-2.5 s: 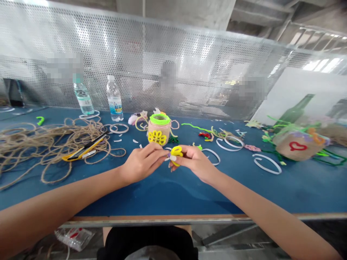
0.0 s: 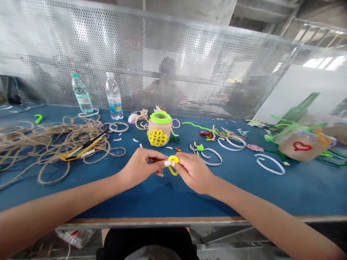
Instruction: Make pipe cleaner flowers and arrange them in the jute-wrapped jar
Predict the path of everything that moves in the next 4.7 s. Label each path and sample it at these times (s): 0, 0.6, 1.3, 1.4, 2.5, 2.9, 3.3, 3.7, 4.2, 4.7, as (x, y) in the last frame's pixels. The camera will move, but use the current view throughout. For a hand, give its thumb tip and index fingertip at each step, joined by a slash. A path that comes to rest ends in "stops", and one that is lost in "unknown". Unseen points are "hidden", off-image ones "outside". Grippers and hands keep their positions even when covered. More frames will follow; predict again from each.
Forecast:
left hand: (175, 166)/(173, 162) (171, 160)/(168, 159) (166, 163)/(170, 156) (165, 161)/(169, 156) (166, 166)/(166, 162) (164, 167)/(164, 167) (166, 168)/(165, 168) (166, 167)/(160, 170) (166, 169)/(161, 172) (171, 163)/(169, 165)
right hand: (174, 162)/(179, 171) (168, 159)/(175, 168) (170, 156)/(178, 166) (170, 156)/(177, 167) (169, 158)/(177, 169) (168, 161)/(177, 171) (173, 156)/(181, 169) (174, 164)/(174, 164) (173, 166)/(174, 166) (173, 158)/(174, 161)

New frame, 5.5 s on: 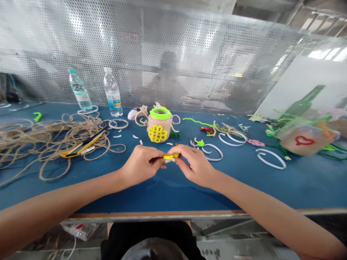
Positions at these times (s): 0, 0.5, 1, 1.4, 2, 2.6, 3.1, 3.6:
yellow pipe cleaner flower with purple base: (171, 157) (172, 153) (174, 150) (173, 152) (171, 153) (169, 157) (162, 151) (163, 148)
long bright green pipe cleaner: (198, 122) (198, 122) (198, 122) (198, 122) (198, 122) (198, 122) (198, 122) (186, 112)
left hand: (162, 158)/(168, 164) (167, 159)/(168, 164) (167, 155)/(166, 152) (165, 159)/(165, 158) (165, 161)/(165, 162) (175, 161)/(172, 154) (165, 150)/(162, 147) (160, 147)/(159, 141)
right hand: (176, 156)/(169, 157) (174, 152)/(173, 151) (171, 149)/(175, 148) (170, 151)/(175, 152) (169, 152)/(175, 152) (171, 154)/(169, 146) (196, 121)/(196, 115) (198, 116)/(197, 118)

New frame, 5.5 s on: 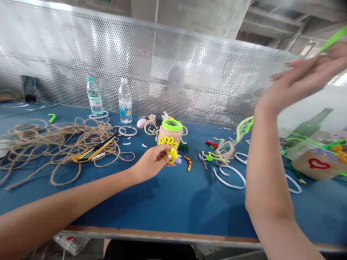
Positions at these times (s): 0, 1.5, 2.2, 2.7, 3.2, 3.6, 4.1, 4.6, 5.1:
yellow pipe cleaner flower with purple base: (173, 156) (147, 168) (146, 166) (157, 183) (163, 186) (161, 187) (162, 187) (163, 187) (164, 194)
long bright green pipe cleaner: hidden outside (244, 77) (199, 165) (204, 173) (203, 176) (203, 177) (204, 176) (205, 173)
left hand: (172, 158)/(175, 155) (226, 124)/(238, 116) (151, 168)/(159, 162) (158, 182)/(162, 180) (164, 183)/(164, 183) (164, 189)/(167, 186) (164, 189)/(166, 187) (165, 190)/(167, 187) (163, 188)/(172, 191)

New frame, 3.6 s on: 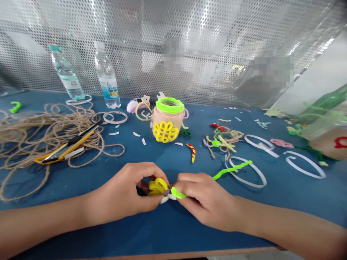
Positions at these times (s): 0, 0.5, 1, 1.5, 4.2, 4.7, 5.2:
yellow pipe cleaner flower with purple base: (159, 187) (160, 186) (161, 186) (163, 198) hidden (176, 223) (172, 228)
long bright green pipe cleaner: (218, 176) (216, 176) (218, 175) (220, 171) (239, 187) (239, 186) (235, 186)
left hand: (161, 195)/(166, 191) (162, 195)/(165, 191) (163, 196)/(166, 191) (160, 197)/(172, 201) unknown
right hand: (178, 193)/(178, 205) (179, 197)/(174, 203) (182, 193)/(182, 204) (181, 196)/(196, 203) (180, 236)/(178, 220) (183, 244)/(184, 235) (188, 249)/(188, 235)

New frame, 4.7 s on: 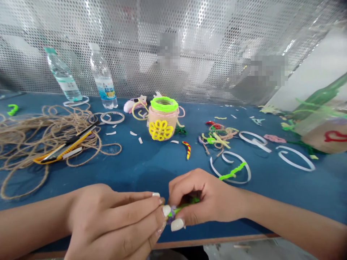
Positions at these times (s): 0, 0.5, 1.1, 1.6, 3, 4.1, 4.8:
yellow pipe cleaner flower with purple base: (169, 214) (166, 220) (166, 210) (160, 198) (160, 166) (160, 186) (166, 181)
long bright green pipe cleaner: (223, 177) (221, 178) (225, 180) (227, 176) (229, 173) (230, 172) (239, 178)
right hand: (172, 230)/(174, 222) (177, 235)/(179, 223) (174, 221)/(184, 218) (171, 203)/(183, 200) (176, 179)/(174, 185) (177, 178)/(167, 172) (181, 185)/(172, 179)

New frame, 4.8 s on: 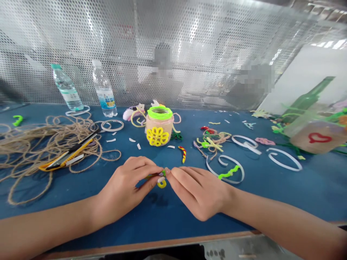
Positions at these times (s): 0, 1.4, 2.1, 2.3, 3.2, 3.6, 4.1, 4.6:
yellow pipe cleaner flower with purple base: (161, 182) (155, 186) (154, 186) (154, 185) hidden hidden (154, 182) (153, 183)
long bright green pipe cleaner: (222, 176) (221, 180) (179, 178) (228, 178) (229, 188) (212, 236) (222, 179) (198, 219)
curled white paper strip: (226, 168) (226, 168) (225, 170) (217, 165) (237, 194) (240, 202) (233, 188) (232, 194)
left hand: (159, 176)/(165, 173) (157, 181)/(159, 188) (148, 176)/(157, 180) (151, 173)/(158, 179) (145, 206)/(160, 201) (150, 218)/(160, 211) (161, 202)/(169, 176) (146, 174)/(161, 181)
right hand: (174, 185)/(167, 180) (167, 178)/(164, 185) (165, 179)/(165, 180) (170, 179)/(162, 173) (160, 184)/(170, 195) (161, 188)/(172, 204) (178, 204)/(165, 199) (159, 180)/(167, 194)

